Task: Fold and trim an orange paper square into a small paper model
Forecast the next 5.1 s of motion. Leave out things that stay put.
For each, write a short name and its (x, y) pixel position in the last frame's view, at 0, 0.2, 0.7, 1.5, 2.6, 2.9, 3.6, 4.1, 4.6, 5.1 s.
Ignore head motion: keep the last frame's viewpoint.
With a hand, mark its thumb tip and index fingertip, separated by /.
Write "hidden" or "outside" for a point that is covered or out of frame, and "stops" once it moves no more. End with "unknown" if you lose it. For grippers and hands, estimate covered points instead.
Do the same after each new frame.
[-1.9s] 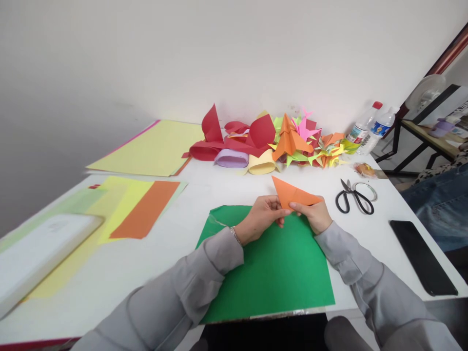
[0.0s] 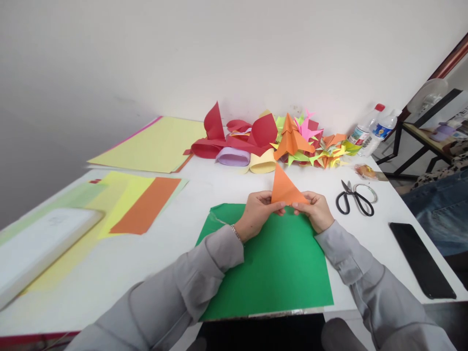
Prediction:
folded orange paper: (286, 189) (284, 188) (283, 186) (283, 185) (286, 193) (287, 194) (289, 191) (294, 195) stops
left hand: (288, 203)/(285, 204) (286, 201)/(283, 202) (283, 199)/(279, 197) (281, 196)/(276, 196) (291, 208)/(286, 205) (290, 207)/(282, 200) (285, 195)/(278, 194) (288, 200)/(282, 197) (292, 207)/(287, 202) (290, 202)/(285, 200)
right hand: (291, 205)/(293, 199) (291, 205)/(292, 199) (290, 205)/(290, 200) (290, 202)/(296, 210) (285, 213)/(289, 206) (285, 211)/(289, 207) (290, 206)/(290, 204) (288, 207)/(287, 207) (285, 213)/(284, 204) (287, 211)/(287, 206)

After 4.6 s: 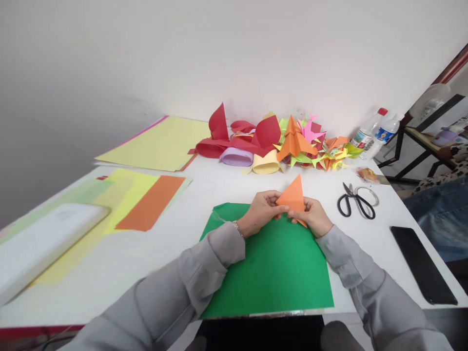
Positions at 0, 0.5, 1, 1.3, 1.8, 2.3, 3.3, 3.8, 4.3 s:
folded orange paper: (294, 197) (295, 196) (296, 197) (297, 197) (296, 196) (295, 196) (288, 188) (285, 187) (288, 189)
left hand: (294, 209)/(289, 203) (292, 203)/(287, 202) (288, 196)/(287, 199) (287, 195)/(285, 196) (286, 199)/(284, 193) (292, 205)/(289, 200) (289, 201)/(285, 198) (285, 196)/(281, 194) (287, 199)/(283, 197)
right hand: (287, 214)/(286, 205) (289, 212)/(289, 207) (289, 212)/(290, 206) (290, 210)/(291, 205) (292, 204)/(291, 204) (289, 209)/(287, 204) (291, 204)/(292, 208) (294, 200)/(291, 203) (304, 191)/(295, 202)

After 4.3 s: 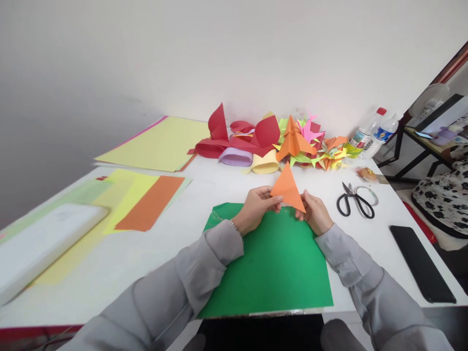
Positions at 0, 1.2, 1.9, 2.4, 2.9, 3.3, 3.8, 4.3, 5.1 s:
folded orange paper: (287, 189) (287, 191) (290, 188) (288, 183) (279, 188) (281, 188) (285, 192) (299, 218) (297, 227)
left hand: (286, 199)/(282, 197) (289, 207)/(289, 199) (286, 201)/(278, 196) (283, 197)/(277, 193) (289, 202)/(286, 205) (288, 199)/(285, 203) (289, 197)/(287, 206) (299, 220)/(287, 235) (298, 218)/(285, 233)
right hand: (303, 191)/(294, 202) (291, 210)/(295, 202) (294, 207)/(298, 199) (301, 196)/(304, 192) (298, 198)/(298, 196) (308, 190)/(301, 192) (297, 198)/(295, 198) (287, 215)/(291, 214) (300, 196)/(295, 199)

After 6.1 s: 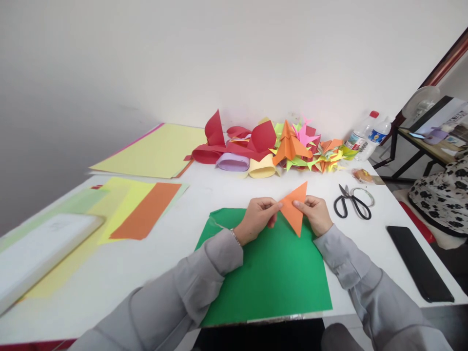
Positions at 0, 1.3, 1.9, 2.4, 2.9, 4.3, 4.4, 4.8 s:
folded orange paper: (294, 208) (303, 194) (300, 193) (285, 219) (285, 221) (283, 227) (286, 225) (291, 218)
left hand: (286, 203)/(276, 216) (289, 210)/(282, 220) (287, 204)/(281, 214) (286, 205)/(285, 214) (287, 207)/(285, 216) (289, 210)/(286, 216) (289, 209)/(285, 216) (286, 203)/(281, 211)
right hand: (292, 203)/(295, 208) (303, 193)/(306, 197) (302, 196)/(303, 198) (287, 210)/(286, 211) (291, 204)/(290, 212) (293, 202)/(291, 212) (299, 197)/(294, 209) (307, 192)/(297, 198)

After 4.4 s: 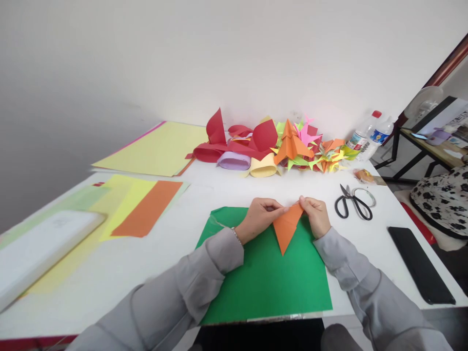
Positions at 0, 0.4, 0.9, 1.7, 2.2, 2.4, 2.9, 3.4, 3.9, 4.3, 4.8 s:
folded orange paper: (287, 224) (292, 217) (287, 209) (294, 206) (295, 199) (296, 205) (292, 204) (292, 204) (290, 204) (291, 208) (292, 211)
left hand: (290, 209)/(286, 215) (286, 203)/(282, 211) (282, 195)/(277, 205) (287, 201)/(281, 212) (293, 215)/(286, 188) (295, 223)/(291, 192) (295, 219)/(291, 194) (294, 219)/(292, 195) (290, 214)/(292, 191) (292, 220)/(293, 193) (284, 217)/(290, 198)
right hand: (300, 197)/(295, 209) (308, 191)/(298, 197) (288, 211)/(292, 195) (295, 202)/(298, 203) (297, 199)/(299, 202) (290, 207)/(291, 200) (290, 208)/(291, 205) (290, 208)/(292, 205) (298, 202)/(298, 196) (295, 210)/(294, 196) (300, 205)/(298, 199)

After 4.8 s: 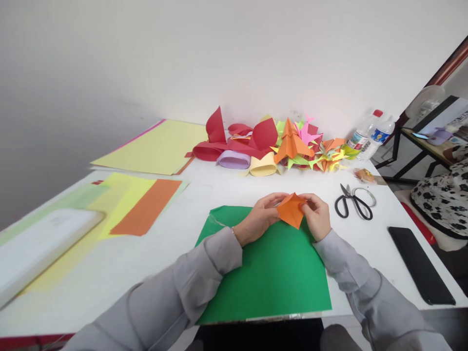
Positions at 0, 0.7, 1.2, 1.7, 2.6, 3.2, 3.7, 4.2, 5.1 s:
folded orange paper: (292, 211) (284, 212) (282, 215) (291, 207) (288, 207) (287, 206) (288, 209) (289, 213) (289, 213)
left hand: (284, 217)/(290, 197) (281, 213)/(289, 194) (284, 211)/(288, 197) (286, 204)/(289, 192) (270, 192)/(285, 191) (278, 191)/(284, 193) (282, 194)/(288, 195) stops
right hand: (300, 204)/(297, 199) (290, 213)/(287, 201) (295, 215)/(285, 202) (304, 207)/(296, 194) (300, 205)/(291, 197) (297, 207)/(297, 192) (275, 227)/(288, 195) (278, 222)/(292, 190) (277, 226)/(296, 188)

